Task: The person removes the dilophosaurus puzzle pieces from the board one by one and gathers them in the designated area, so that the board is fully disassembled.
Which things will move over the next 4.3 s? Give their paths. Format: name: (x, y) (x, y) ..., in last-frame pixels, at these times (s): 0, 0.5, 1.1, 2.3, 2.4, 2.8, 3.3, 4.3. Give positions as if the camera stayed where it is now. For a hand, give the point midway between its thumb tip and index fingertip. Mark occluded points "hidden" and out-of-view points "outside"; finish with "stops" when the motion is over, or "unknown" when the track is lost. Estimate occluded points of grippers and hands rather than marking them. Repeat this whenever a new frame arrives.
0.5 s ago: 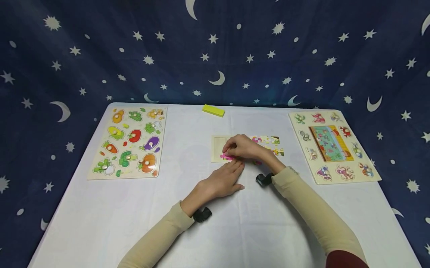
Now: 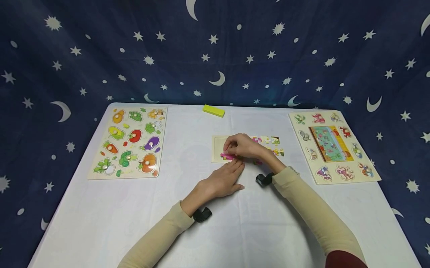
pink jigsaw piece: (228, 156) (239, 153) (264, 158) hidden hidden hidden hidden (269, 160)
green and pink jigsaw piece: (237, 156) (237, 156) (237, 156) (237, 156) (237, 156) (237, 156) (236, 156) (258, 154)
right hand: (227, 153) (241, 148) (265, 153) (256, 152) (252, 152) (237, 152) (237, 155) (259, 149)

